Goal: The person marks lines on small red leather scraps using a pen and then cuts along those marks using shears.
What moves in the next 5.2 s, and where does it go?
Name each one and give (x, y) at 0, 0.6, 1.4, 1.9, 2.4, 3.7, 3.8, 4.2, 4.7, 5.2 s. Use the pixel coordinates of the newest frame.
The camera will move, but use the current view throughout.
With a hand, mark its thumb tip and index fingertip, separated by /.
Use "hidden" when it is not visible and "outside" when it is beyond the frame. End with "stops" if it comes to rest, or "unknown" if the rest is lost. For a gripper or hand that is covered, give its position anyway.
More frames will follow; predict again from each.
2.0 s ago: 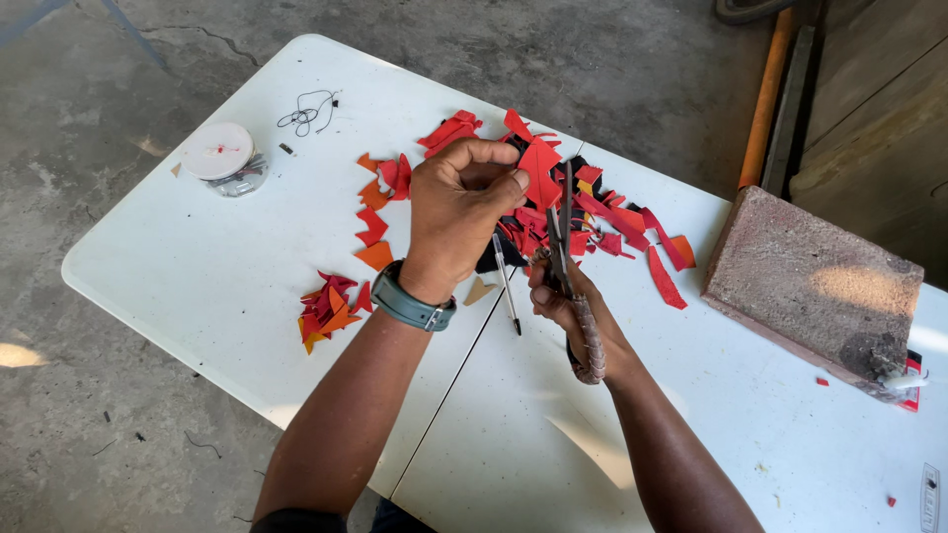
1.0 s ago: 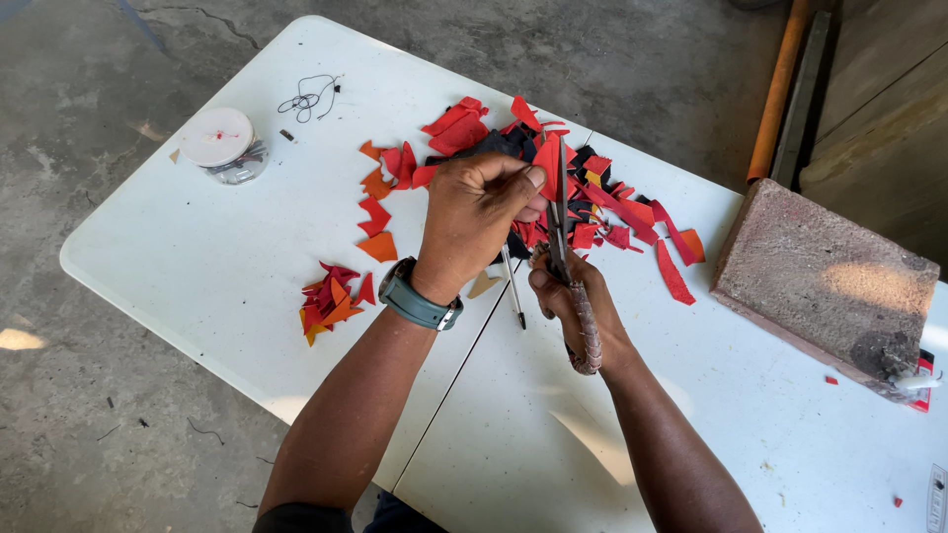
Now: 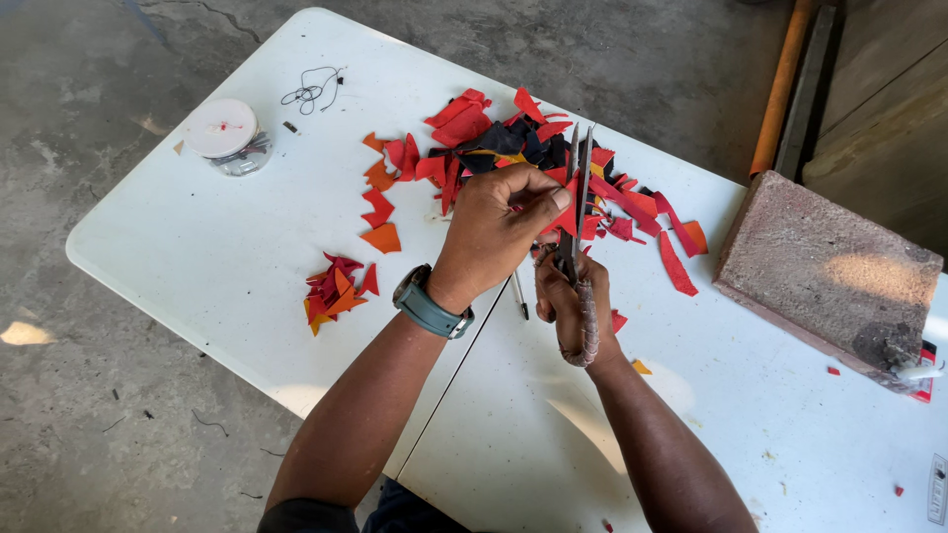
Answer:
metal shears with wrapped handles: (575, 252) (566, 256) (552, 247) (559, 258) (604, 258) (596, 265) stops
clear ballpoint pen: (518, 284) (518, 284) (518, 284) (518, 284) (518, 284) (587, 167) (590, 164) (594, 157) (536, 188) (469, 238)
tan pointed template: (482, 277) (482, 277) (482, 277) (482, 277) hidden (502, 249) (500, 249) (439, 208) (454, 237) (452, 278)
red leather scrap: (567, 209) (532, 194) (436, 224) (351, 266) (361, 275) stops
red leather scrap: hidden hidden hidden (557, 179) (557, 179) (572, 184) (574, 177) (572, 190) (515, 241) (471, 284)
left hand: (560, 195)/(557, 203) (522, 188)/(509, 181) (434, 228)/(428, 223) (357, 265)/(355, 259) (506, 272)/(495, 267) (507, 267)/(504, 249) (507, 263)/(506, 256) (441, 217)/(435, 214) (455, 238)/(449, 229) (453, 280)/(448, 274)
right hand: (543, 270)/(545, 281) (552, 294)/(549, 277) (548, 285)/(567, 273) (590, 290)/(595, 262) (625, 296)/(646, 264) (576, 199)/(597, 204) (579, 194)/(596, 198) (588, 203)/(601, 201) (535, 241)/(533, 228) (482, 273)/(485, 269)

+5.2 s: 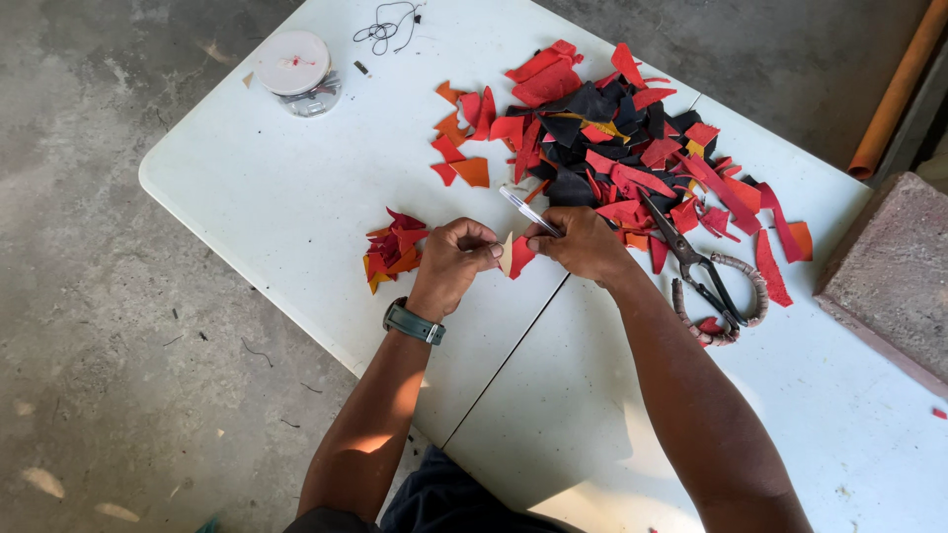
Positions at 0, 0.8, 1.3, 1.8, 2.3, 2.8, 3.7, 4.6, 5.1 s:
clear ballpoint pen: (533, 215) (547, 242) (547, 245) (538, 261) (538, 259) (539, 258) (522, 215) (543, 144) (500, 187)
tan pointed template: (505, 255) (512, 260) (514, 263) (508, 267) (508, 270) (509, 270) (501, 234) stops
red leather scrap: (520, 256) (522, 262) (520, 262) (514, 276) (514, 276) (515, 272) (502, 231) stops
left hand: (499, 248)/(494, 241) (507, 250)/(501, 247) (516, 256)/(496, 241) (506, 267)/(505, 258) (508, 266)/(503, 253) (510, 267)/(500, 256) (502, 230)/(489, 218) (522, 255)/(521, 248) (507, 242)/(520, 246)
right hand: (531, 243)/(534, 239) (554, 280)/(541, 271) (556, 282)/(534, 267) (554, 292)/(534, 286) (549, 287)/(539, 286) (531, 302)/(529, 281) (514, 251)/(529, 243) (543, 177)/(540, 180) (495, 208)/(504, 197)

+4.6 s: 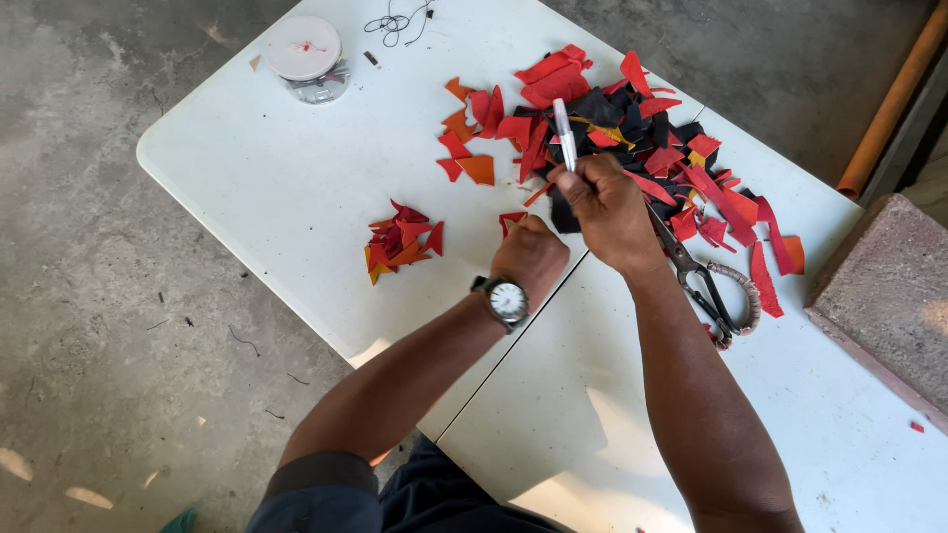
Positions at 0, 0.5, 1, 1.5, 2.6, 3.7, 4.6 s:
clear ballpoint pen: (567, 145) (526, 183) (509, 205) (506, 215) (518, 183) (531, 182) (531, 178)
left hand: (532, 256)/(531, 250) (517, 243)/(529, 248) (533, 241)/(542, 235) (540, 236)/(552, 229) stops
right hand: (563, 178)/(559, 181) (517, 204)/(525, 194) (494, 220)/(515, 226) (493, 222)/(508, 227) (504, 192)/(516, 196) (519, 186)/(537, 192) (515, 185)/(532, 190)

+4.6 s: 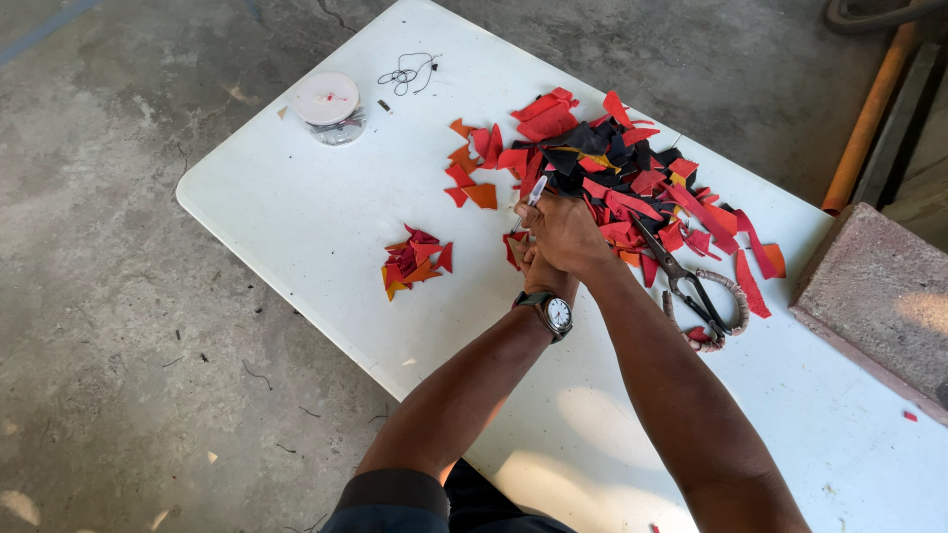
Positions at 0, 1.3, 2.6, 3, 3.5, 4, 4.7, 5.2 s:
clear ballpoint pen: (530, 201) (582, 190) (543, 212) (544, 218) (546, 227) (548, 230) (599, 217) (608, 224)
left hand: (537, 265)/(547, 252) (536, 269)/(533, 269) (514, 232)/(517, 208) (517, 233)/(517, 215) (517, 238)/(515, 217) (515, 236)/(515, 216) (511, 249)/(513, 236) (523, 245)/(525, 234)
right hand: (516, 207)/(531, 213) (564, 187)/(566, 194) (531, 214)/(540, 221) (528, 222)/(537, 229) (526, 229)/(536, 240) (526, 234)/(534, 239) (539, 224)/(546, 231) (555, 242)/(576, 237)

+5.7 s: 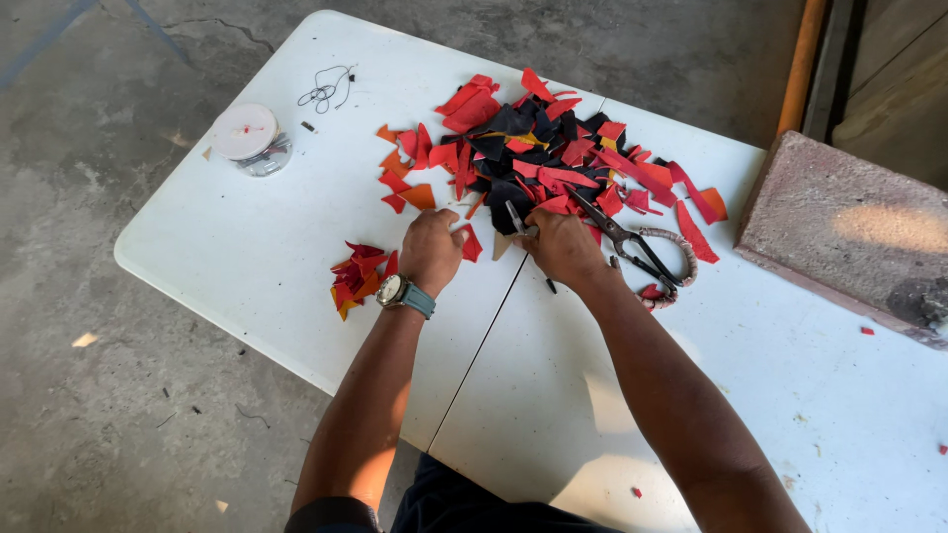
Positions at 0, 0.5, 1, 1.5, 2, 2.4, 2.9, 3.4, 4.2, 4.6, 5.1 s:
metal shears with wrapped handles: (619, 238) (619, 238) (614, 241) (616, 244) (550, 254) (547, 254) (547, 266) (531, 268) (531, 266) (533, 268) (540, 279)
clear ballpoint pen: (526, 240) (512, 262) stops
red leather scrap: (470, 243) (479, 232) (504, 206) (494, 173) (511, 184) (510, 187) (511, 175) (500, 172) (493, 174) (490, 178) (527, 211)
left hand: (469, 230)/(457, 214) (485, 246)/(473, 225) (508, 214)/(501, 215) (497, 179)/(490, 167) (515, 182)/(505, 178) (519, 188)/(506, 189) (504, 180)/(507, 161) (504, 180)/(500, 164) (495, 184)/(496, 167) (493, 183)/(492, 172) (520, 198)/(517, 200)
right hand: (517, 243)/(532, 229) (536, 243)/(542, 227) (638, 291)/(655, 258) (596, 279)/(612, 273) (530, 266)/(531, 269) (525, 266)/(527, 265) (530, 285)/(528, 281) (513, 285)/(514, 272) (518, 278)/(521, 282) (525, 282)/(531, 289) (530, 292)/(532, 296)

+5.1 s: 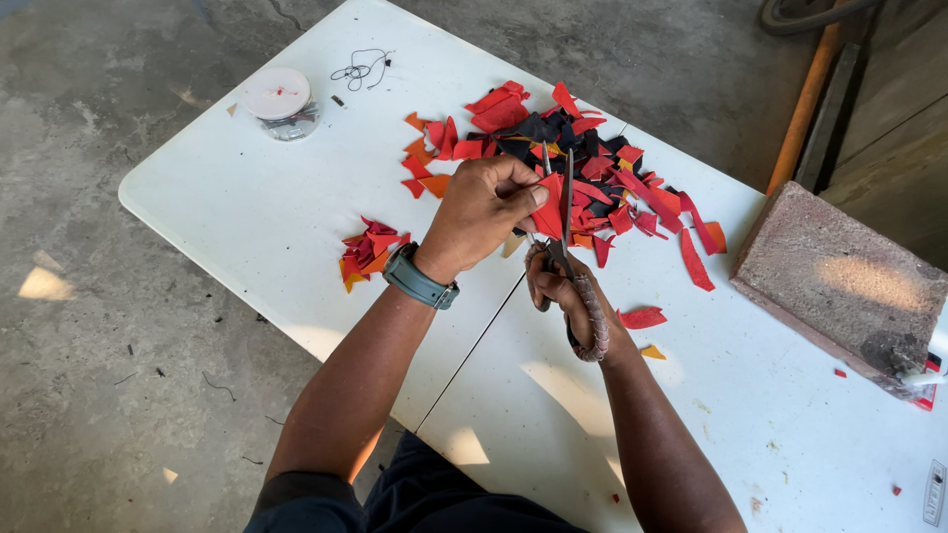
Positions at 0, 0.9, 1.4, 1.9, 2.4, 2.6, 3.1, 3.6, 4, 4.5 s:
metal shears with wrapped handles: (561, 261) (550, 262) (595, 216) (623, 199) (586, 230) (550, 248) (548, 246) (567, 258) (565, 265) (571, 272)
red leather scrap: (548, 206) (551, 218) (519, 227) (540, 205) (525, 165) (527, 152) (530, 160) (529, 162) (528, 175) (542, 202)
left hand: (545, 192)/(540, 194) (543, 204)/(544, 201) (519, 229)/(521, 202) (539, 219)/(530, 202) (526, 178)/(522, 156) (525, 161)/(525, 140) (531, 170)/(527, 146) (532, 172)/(516, 143) (528, 175)/(520, 160) (542, 202)/(534, 189)
right hand: (541, 280)/(539, 288) (526, 270)/(523, 276) (543, 224)/(545, 238) (558, 212)/(585, 208) (551, 248)/(550, 264) (524, 272)/(522, 262) (520, 267)/(525, 263) (540, 274)/(548, 277) (541, 285)/(551, 291) (550, 298)/(560, 296)

